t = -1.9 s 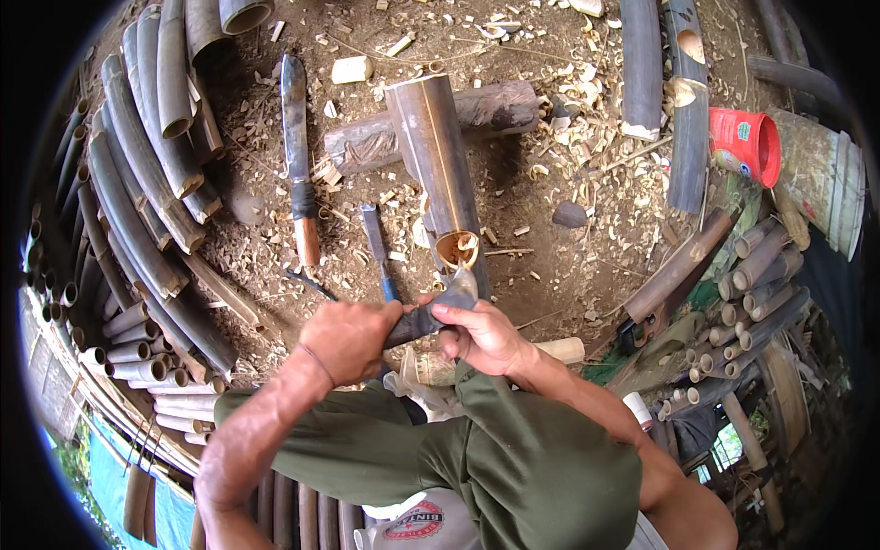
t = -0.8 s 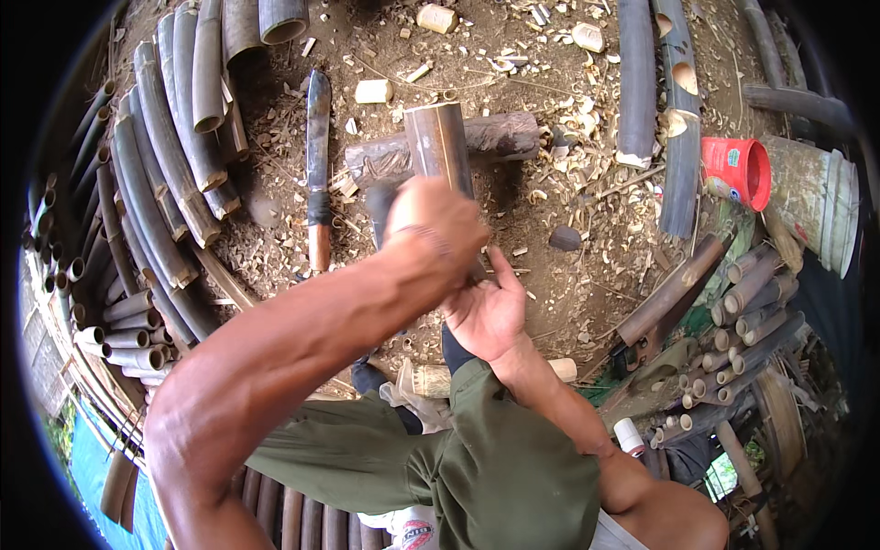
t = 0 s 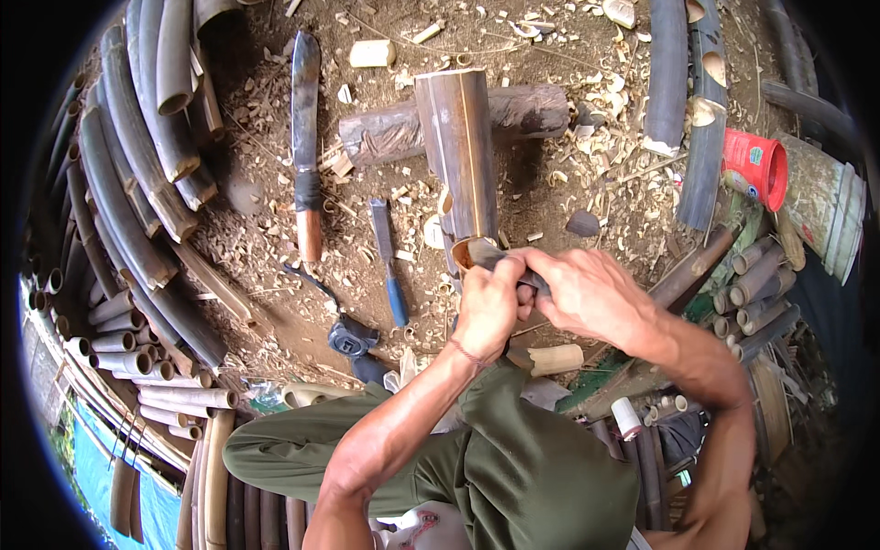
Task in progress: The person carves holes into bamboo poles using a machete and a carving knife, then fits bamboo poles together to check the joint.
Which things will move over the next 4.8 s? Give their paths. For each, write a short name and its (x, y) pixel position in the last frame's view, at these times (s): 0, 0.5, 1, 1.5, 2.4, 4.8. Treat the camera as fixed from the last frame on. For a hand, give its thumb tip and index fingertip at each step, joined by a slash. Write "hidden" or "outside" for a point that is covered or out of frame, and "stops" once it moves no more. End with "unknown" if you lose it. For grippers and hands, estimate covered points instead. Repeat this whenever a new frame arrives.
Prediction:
curved carving knife with dark wooden handle: (529, 275) (542, 281) (527, 213) (498, 314) (481, 331) (428, 308)
left hand: (510, 254)/(535, 277) (532, 264)/(545, 281) (460, 250)/(487, 225) (495, 291)/(508, 313) (480, 294)/(497, 297) (423, 357)/(406, 326)
right hand: (546, 294)/(534, 268) (544, 294)/(540, 273) (503, 267)/(505, 261) (503, 327)/(503, 303) (502, 353)/(494, 317) (427, 295)/(423, 317)

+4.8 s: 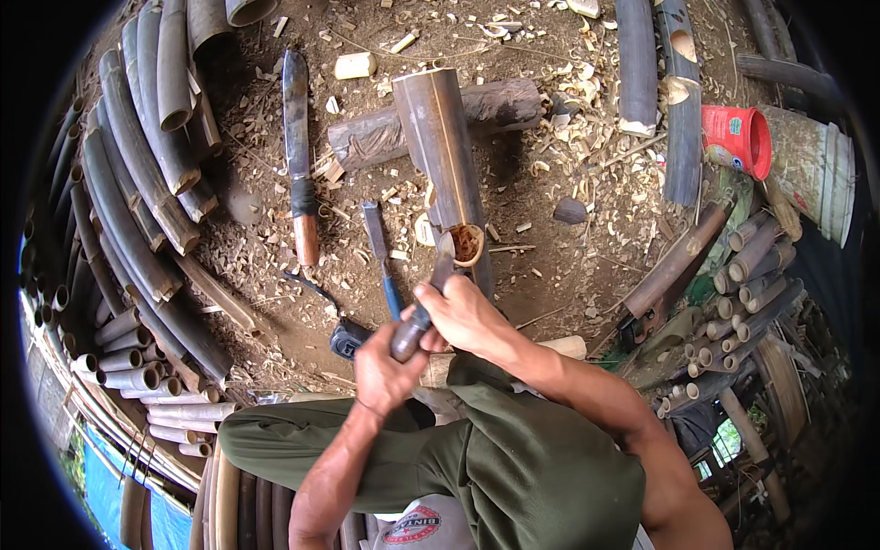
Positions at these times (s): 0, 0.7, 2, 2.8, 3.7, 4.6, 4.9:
curved carving knife with dark wooden handle: (425, 302) (416, 279) (475, 328) (485, 305) (410, 278) (527, 285) (521, 281)
left hand: (424, 352)/(405, 323) (376, 272)/(370, 270) (439, 344)/(441, 325) (499, 352)/(475, 307) (364, 277)/(361, 270) (531, 284)/(555, 280) (507, 263)/(527, 274)
right hand: (423, 288)/(421, 311) (461, 270)/(430, 267) (490, 311)/(479, 306) (481, 293)/(477, 291) (451, 274)/(422, 264) (551, 299)/(532, 264) (539, 291)/(537, 281)

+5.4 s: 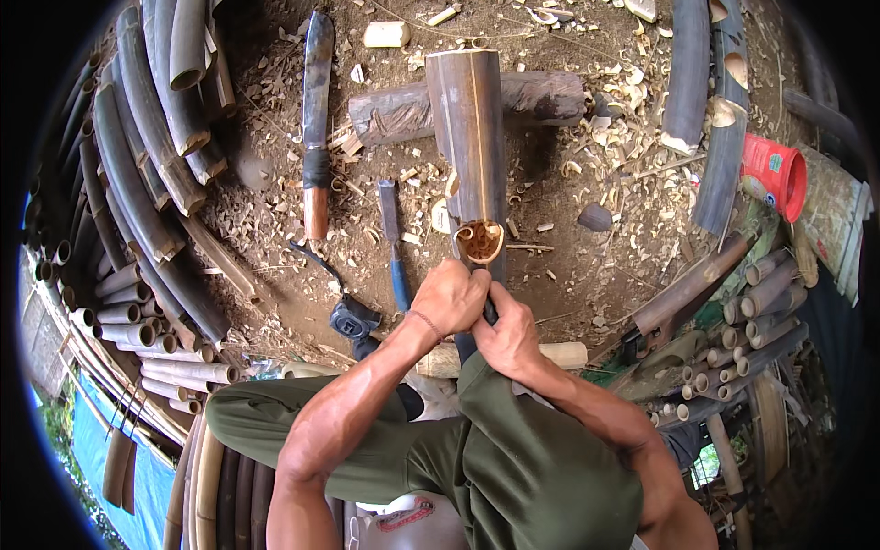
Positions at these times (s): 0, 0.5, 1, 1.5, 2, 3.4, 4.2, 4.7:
curved carving knife with dark wooden handle: (484, 302) (554, 242) (552, 280) (573, 320) (573, 266) (498, 351) (527, 307) (511, 337)
left hand: (484, 279)/(471, 296) (501, 237)/(533, 251) (562, 362)/(542, 299) (543, 345)/(538, 312) (506, 266)/(462, 217) (494, 272)/(476, 218) (517, 247)/(466, 223) (491, 281)/(471, 222)
right hand: (473, 313)/(480, 296) (540, 263)/(533, 247) (534, 284)/(546, 292) (564, 327)/(579, 302) (528, 264)/(553, 236) (481, 375)/(477, 364) (512, 331)/(507, 324) (504, 370)/(494, 361)

